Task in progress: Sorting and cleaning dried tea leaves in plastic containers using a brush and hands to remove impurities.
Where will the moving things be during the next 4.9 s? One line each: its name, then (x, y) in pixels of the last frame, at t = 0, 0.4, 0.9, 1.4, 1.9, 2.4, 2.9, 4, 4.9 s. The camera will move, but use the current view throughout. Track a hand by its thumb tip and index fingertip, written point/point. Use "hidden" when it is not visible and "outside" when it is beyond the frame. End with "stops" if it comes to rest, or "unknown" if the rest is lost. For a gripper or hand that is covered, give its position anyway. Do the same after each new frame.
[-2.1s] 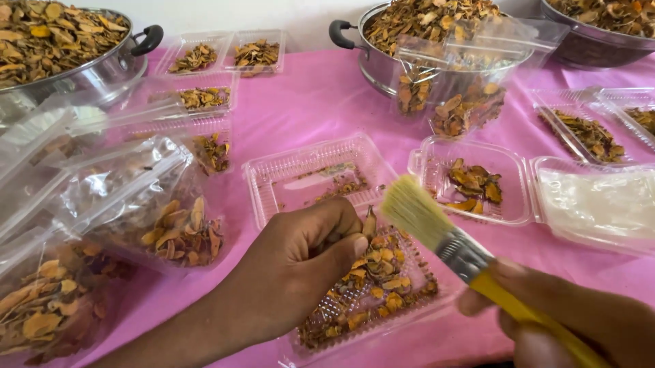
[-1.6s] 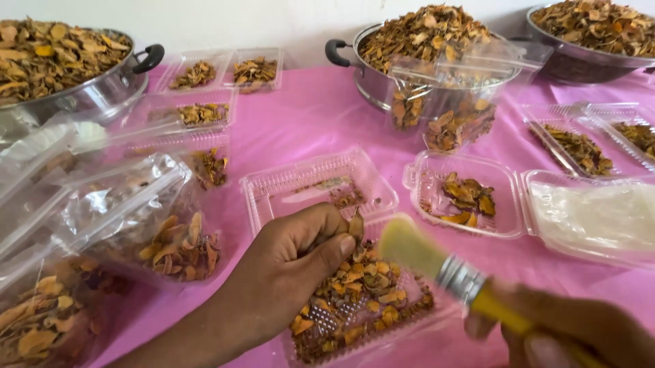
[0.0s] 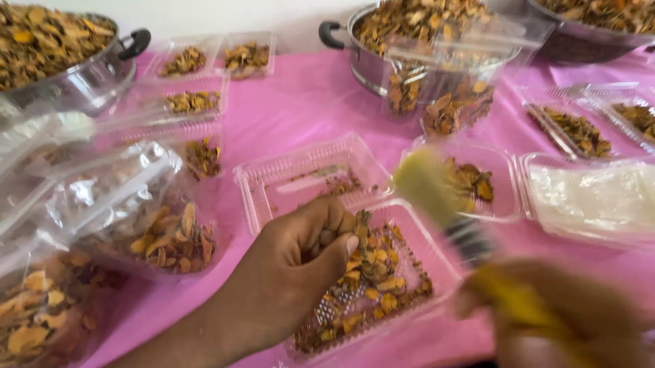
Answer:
yellow-handled paintbrush: (491, 274) (423, 296) (596, 189) (530, 208) (399, 236) (442, 254) (438, 254) (415, 267) (530, 293)
narrow brown dried slice: (361, 224) (346, 215) hidden hidden hidden hidden hidden hidden hidden
small tan dried slice: hidden hidden hidden hidden hidden (387, 256) (374, 267) (378, 265) (367, 236)
left hand: (358, 240)/(349, 257) (343, 229)/(343, 246) (351, 260)/(372, 243) (363, 272)/(351, 285) (360, 267)/(347, 283) (376, 259)/(375, 276) (370, 268)/(364, 280) (373, 272)/(367, 286) (357, 243)/(346, 265)
right hand: (547, 259)/(491, 331) (482, 262)/(457, 267) (454, 269)/(429, 253) (506, 219)/(478, 212) (380, 281)/(388, 283) (397, 273)/(398, 252) (410, 269)/(406, 254) (382, 275)/(386, 259) (522, 307)/(486, 341)

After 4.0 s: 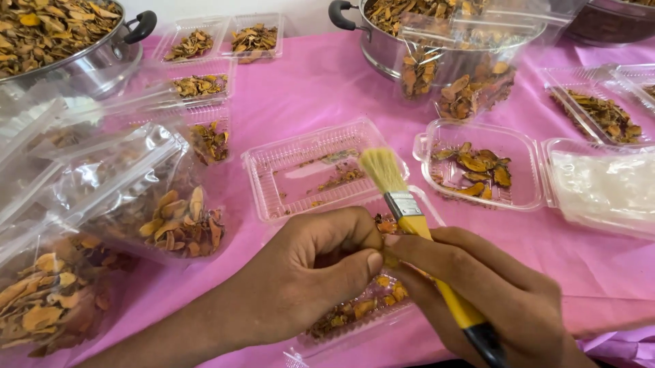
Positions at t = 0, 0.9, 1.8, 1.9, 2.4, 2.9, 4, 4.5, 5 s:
yellow-handled paintbrush: (428, 254) (546, 281) (478, 232) (472, 232) (451, 247) (585, 162) (446, 231) (492, 245) (433, 275)
small tan dried slice: (388, 250) (376, 220) (384, 244) (398, 248) (405, 238) hidden hidden hidden hidden
small dried chip: hidden hidden hidden hidden hidden hidden hidden (361, 208) (350, 198)
left hand: (382, 259)/(376, 273) (365, 227)/(353, 250) (372, 255)/(376, 269) (370, 258)/(380, 267) (393, 258)/(411, 248) (354, 227)/(362, 236) (352, 247)/(363, 249) (359, 205)/(343, 227) (352, 200)/(330, 221)
right hand: (392, 261)/(396, 244) (537, 294)/(497, 328) (443, 254)/(443, 219) (433, 257)/(438, 220) (417, 264)/(417, 242) (554, 155)/(542, 150) (442, 264)/(414, 241) (488, 256)/(464, 237) (458, 288)/(419, 286)

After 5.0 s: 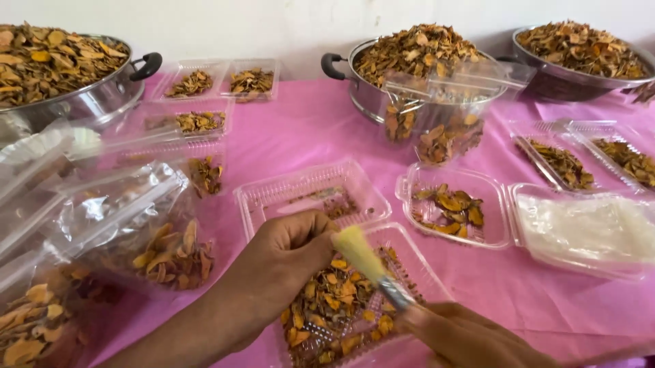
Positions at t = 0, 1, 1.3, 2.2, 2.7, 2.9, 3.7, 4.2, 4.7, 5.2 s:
yellow-handled paintbrush: (411, 313) (422, 279) (477, 304) (442, 267) (420, 233) (405, 237) (433, 254) (427, 264) (539, 302) (418, 328)
small dried chip: (336, 238) (365, 281) (351, 254) (378, 285) hidden hidden hidden hidden hidden hidden
round yellow dried slice: hidden hidden hidden hidden hidden hidden (385, 282) (386, 278) (360, 245) (347, 229)
left hand: (337, 239)/(317, 259) (363, 286)/(352, 300) (349, 261)/(340, 276) (376, 291)/(389, 291) (360, 299)/(364, 311) (357, 302)/(357, 316) (378, 293)/(377, 305) (377, 291)/(375, 302) (352, 254)/(331, 275) (342, 240)/(336, 260)
right hand: (434, 325)/(399, 324) (372, 284)/(375, 270) (492, 294)/(470, 312) (392, 293)/(392, 275) (400, 274)/(372, 260) (394, 292)/(378, 291) (390, 289)/(396, 288) (385, 291)/(388, 287) (531, 307)/(490, 296) (429, 358)/(403, 351)

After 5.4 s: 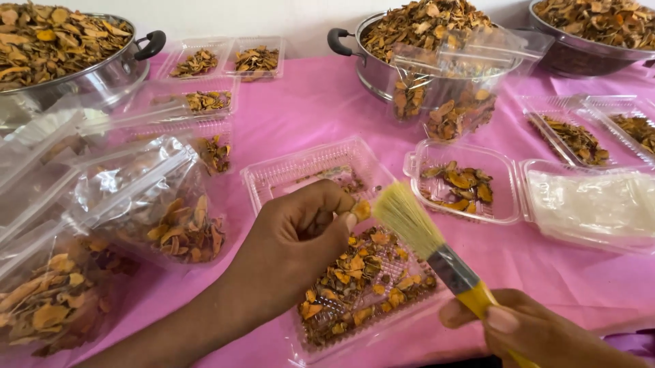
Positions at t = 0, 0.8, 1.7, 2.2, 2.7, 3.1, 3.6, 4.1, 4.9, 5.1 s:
yellow-handled paintbrush: (476, 296) (463, 288) (421, 249) (419, 248) (417, 248) (416, 248) (552, 163) (421, 248) (435, 255) (433, 257)
round yellow dried slice: (360, 211) (366, 221) (378, 245) (361, 226) (353, 222) (378, 249) hidden hidden hidden hidden
left hand: (355, 220)/(347, 238) (356, 232)/(352, 248) (370, 255)/(368, 270) (353, 234)/(336, 246) (351, 233)/(340, 245) (372, 264)/(363, 274) (362, 266)/(344, 284) (358, 268)/(343, 287) (370, 271)/(358, 283) (385, 282)/(373, 285)
right hand: (464, 311)/(439, 327) (494, 320)/(448, 319) (376, 265)/(386, 252) unknown

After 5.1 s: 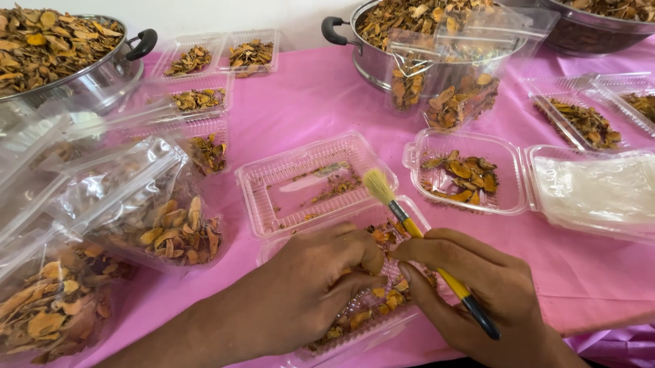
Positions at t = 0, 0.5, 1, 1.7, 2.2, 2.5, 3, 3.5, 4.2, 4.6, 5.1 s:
yellow-handled paintbrush: (428, 250) (424, 255) (428, 249) (424, 260) (452, 262) (443, 247) (419, 247) (391, 239) (408, 280) (401, 236) (392, 243)
small orange dried slice: hidden hidden hidden hidden hidden hidden (374, 237) (353, 233) (333, 220) (346, 233) (351, 242)
left hand: (379, 279)/(366, 281) (384, 270)/(365, 276) (314, 271)/(316, 275) (304, 261)/(327, 262) (344, 235)/(340, 247) (354, 260)/(348, 265) (359, 246)/(359, 244) (353, 242)/(358, 249) (333, 227)/(329, 239) (344, 245)/(330, 255) (344, 274)/(335, 274)
right hand: (402, 268)/(397, 254) (392, 281)/(392, 260) (412, 266)/(398, 253) (418, 267)/(400, 254) (444, 264)/(420, 257) (446, 263)/(413, 242) (384, 243)/(389, 235) (360, 265)/(354, 250) (411, 315)/(393, 280) (373, 240)/(366, 213) (354, 254)/(353, 241)

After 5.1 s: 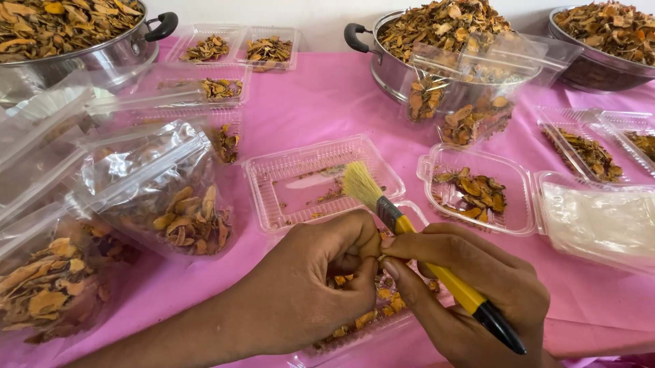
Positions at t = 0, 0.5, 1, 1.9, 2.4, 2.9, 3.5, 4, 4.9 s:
yellow-handled paintbrush: (428, 256) (422, 264) (427, 267) (510, 303) (483, 300) (523, 235) (516, 254) (443, 265) (450, 266)
small orange dried slice: (383, 250) (387, 254) (391, 262) (379, 234) (371, 223) hidden hidden hidden hidden
left hand: (369, 282)/(364, 281) (378, 247)/(387, 251) (372, 254)/(380, 247) (369, 251)/(357, 259) (366, 240)/(359, 247) (377, 278)/(376, 272) (375, 282)/(361, 295) (400, 267)/(382, 281) (393, 280)/(388, 294)
right hand: (386, 262)/(388, 249) (394, 274)/(395, 263) (403, 294)/(404, 273) (473, 272)/(454, 264) (475, 279)/(457, 299) (491, 235)/(482, 220) (483, 232)/(470, 218) (402, 287)/(412, 258) (412, 278)/(412, 257)

